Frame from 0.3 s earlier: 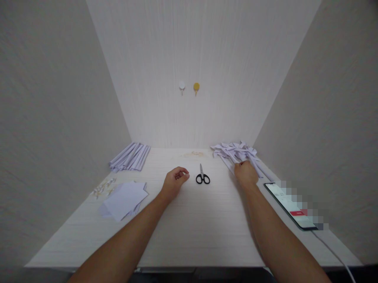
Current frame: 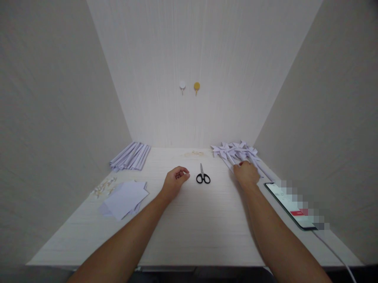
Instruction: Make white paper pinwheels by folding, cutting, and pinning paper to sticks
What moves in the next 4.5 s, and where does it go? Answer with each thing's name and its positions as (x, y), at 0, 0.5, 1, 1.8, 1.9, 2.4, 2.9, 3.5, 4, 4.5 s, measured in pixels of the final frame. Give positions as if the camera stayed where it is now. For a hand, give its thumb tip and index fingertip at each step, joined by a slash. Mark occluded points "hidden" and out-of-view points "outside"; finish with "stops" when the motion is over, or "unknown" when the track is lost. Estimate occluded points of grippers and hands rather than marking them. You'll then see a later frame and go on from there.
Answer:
black-handled scissors: (203, 175) (201, 176) (198, 186) (200, 193) (200, 194) (200, 194) (202, 191) stops
white paper sheet: (126, 200) (126, 200) (128, 200) (123, 205) (123, 204) (117, 201) (156, 152) (177, 99) (197, 119) (209, 121)
left hand: (189, 175)/(189, 174) (187, 178)/(187, 177) (129, 213)/(128, 206) (118, 225)/(117, 223) (117, 224)/(117, 223) (105, 211)/(112, 208) (112, 166)/(129, 162) (132, 123)/(128, 107) (192, 104)/(192, 111) (199, 112)/(203, 114)
right hand: (237, 165)/(240, 165) (200, 176)/(205, 179) (200, 187)/(203, 186) unknown

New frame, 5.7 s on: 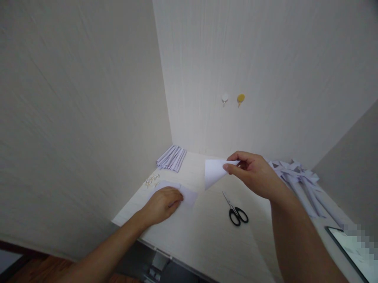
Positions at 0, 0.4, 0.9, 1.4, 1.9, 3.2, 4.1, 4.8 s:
white paper sheet: (216, 171) (224, 164) (236, 167) (249, 155) (249, 141) (254, 149) (266, 144) (260, 148)
stack of white paper squares: (175, 195) (170, 194) (173, 187) (180, 175) stops
left hand: (178, 201)/(184, 201) (162, 202)/(170, 199) (227, 147)/(230, 154) (246, 147)/(243, 148) (237, 151)/(236, 144) (248, 155)/(243, 152) (249, 153)/(252, 146) (248, 150)/(245, 143)
right hand: (223, 165)/(225, 168) (233, 160)/(235, 162) (251, 159)/(254, 160) (262, 148)/(270, 144) (266, 146)/(270, 144) (261, 153)/(262, 150) (272, 143)/(273, 142) (266, 145)/(279, 147)

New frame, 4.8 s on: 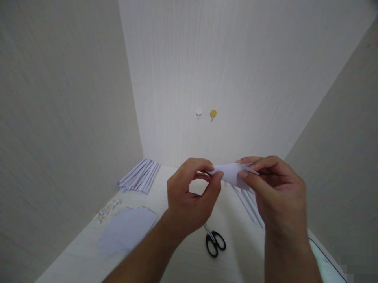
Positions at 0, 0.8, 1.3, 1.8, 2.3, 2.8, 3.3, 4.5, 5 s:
white paper sheet: (233, 175) (238, 172) (246, 175) (246, 175) (249, 175) (250, 174) (250, 175) (246, 176) (243, 187)
left hand: (221, 177)/(217, 171) (221, 178)/(214, 170) (224, 173)/(216, 169) (225, 172)/(218, 171) (222, 172)/(216, 167) (220, 171)/(217, 166) (216, 168)/(215, 163) (213, 166)/(211, 162) (213, 165)/(212, 162)
right hand: (239, 170)/(251, 172) (243, 164)/(249, 169) (251, 167)/(266, 173) (253, 166)/(269, 172) (257, 168)/(279, 172) (258, 168)/(281, 174) (256, 170)/(282, 177) (258, 167)/(270, 165) (242, 173)/(247, 172)

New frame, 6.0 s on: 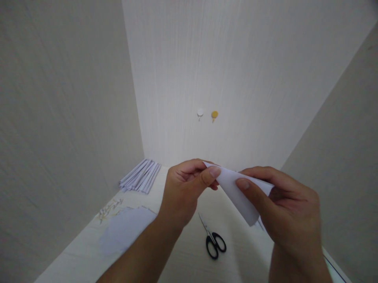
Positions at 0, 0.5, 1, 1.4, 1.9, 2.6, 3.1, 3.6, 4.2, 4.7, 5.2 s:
white paper sheet: (242, 190) (241, 192) (237, 192) (234, 178) (248, 168) (260, 165) (253, 167) (242, 176) (237, 178) (231, 170) (214, 154)
left hand: (222, 168)/(221, 173) (218, 164)/(215, 172) (217, 164)/(214, 172) (212, 161)/(210, 167) (223, 170)/(216, 169) (235, 183)/(228, 187) (233, 181)/(231, 184) (234, 183)/(233, 188) (232, 183)/(229, 187) (227, 179)/(224, 185) (211, 162)/(206, 174)
right hand: (236, 178)/(236, 180) (237, 179)/(236, 176) (233, 182)/(232, 185) (220, 190)/(223, 183) (252, 170)/(260, 159) (247, 170)/(247, 176) (246, 171)/(244, 175) (238, 176)/(237, 177) (265, 163)/(254, 176) (232, 174)/(229, 180) (215, 188)/(217, 197)

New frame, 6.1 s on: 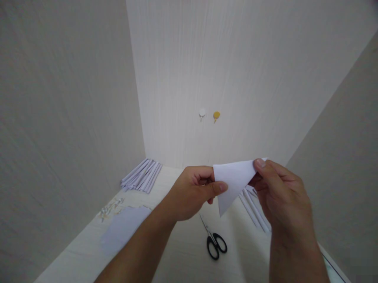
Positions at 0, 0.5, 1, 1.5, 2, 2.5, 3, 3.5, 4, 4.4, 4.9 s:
white paper sheet: (233, 180) (227, 163) (230, 177) (226, 177) (221, 171) (213, 194) hidden hidden hidden outside hidden
left hand: (233, 185)/(225, 191) (222, 172)/(216, 180) (228, 183)/(223, 188) (220, 170)/(216, 172) (212, 161)/(207, 165) (205, 196)/(201, 199) unknown
right hand: (254, 161)/(248, 176) (216, 193)/(217, 209) (250, 167)/(244, 181) (249, 164)/(243, 180) (226, 177)/(224, 191) (207, 221)/(202, 232) unknown

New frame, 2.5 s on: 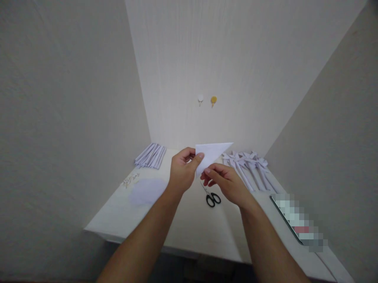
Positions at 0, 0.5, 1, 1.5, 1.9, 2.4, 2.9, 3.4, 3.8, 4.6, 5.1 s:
black-handled scissors: (210, 197) (210, 197) (210, 197) (210, 197) (210, 197) (211, 197) (210, 201) (222, 229) (228, 270) outside outside
white paper sheet: (209, 156) outside outside outside (177, 247) (132, 263) hidden outside outside outside outside
left hand: (203, 157)/(201, 160) outside unknown
right hand: (205, 171)/(202, 179) outside unknown

